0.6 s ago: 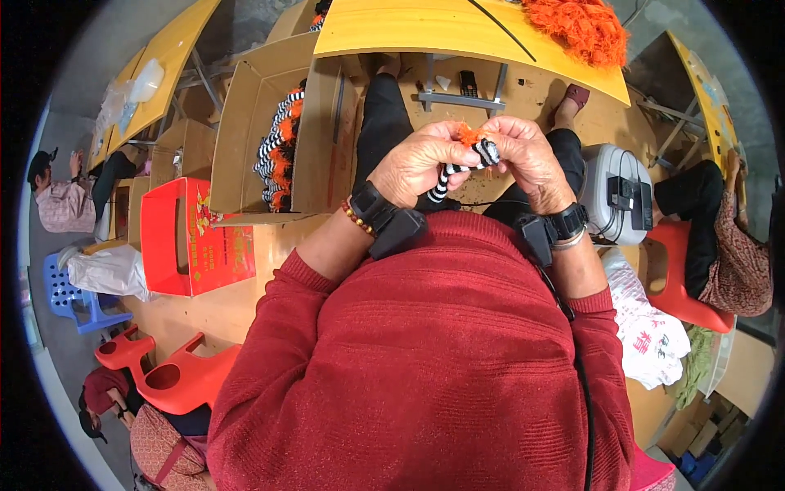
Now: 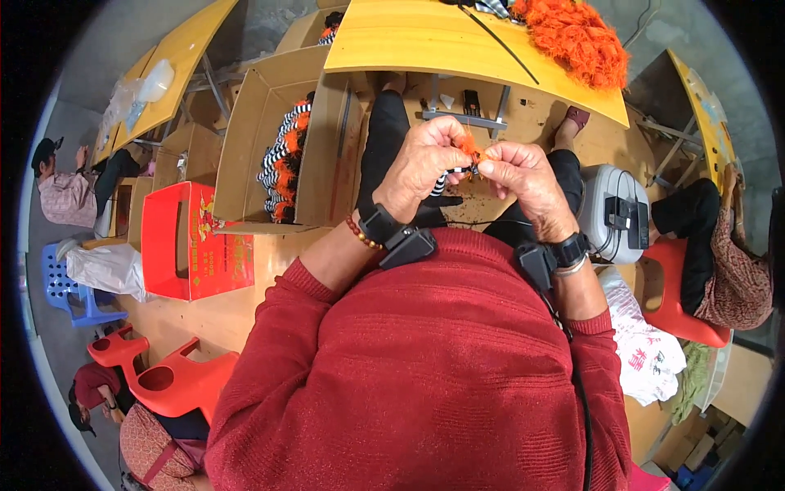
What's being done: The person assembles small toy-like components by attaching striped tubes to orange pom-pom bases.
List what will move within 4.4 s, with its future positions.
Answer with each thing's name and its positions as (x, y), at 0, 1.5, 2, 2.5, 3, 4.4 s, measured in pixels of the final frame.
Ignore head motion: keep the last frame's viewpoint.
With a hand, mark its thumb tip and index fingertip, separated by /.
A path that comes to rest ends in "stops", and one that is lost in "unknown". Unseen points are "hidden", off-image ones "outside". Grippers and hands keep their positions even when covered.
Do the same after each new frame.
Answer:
striped tube with orange pom-pom: (464, 156) (480, 143) (464, 137) (474, 145) (477, 152) (481, 173)
left hand: (472, 155)/(466, 149) (474, 136)/(475, 130) (451, 129)/(455, 118) (457, 138)/(461, 130) (470, 126)/(482, 124) (476, 178)/(486, 178)
right hand: (481, 165)/(481, 171) (491, 155)/(503, 153) (515, 153)/(522, 157) (512, 155)/(517, 160) (504, 145)/(513, 155) (529, 120)/(527, 130)

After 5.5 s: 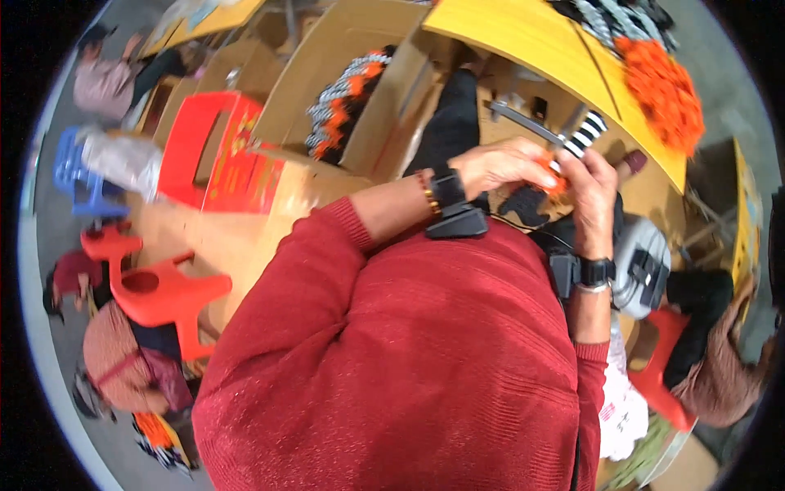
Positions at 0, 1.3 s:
left hand: (553, 186)/(550, 188) (335, 81)/(340, 79)
right hand: (566, 153)/(565, 160) (554, 146)/(550, 139)

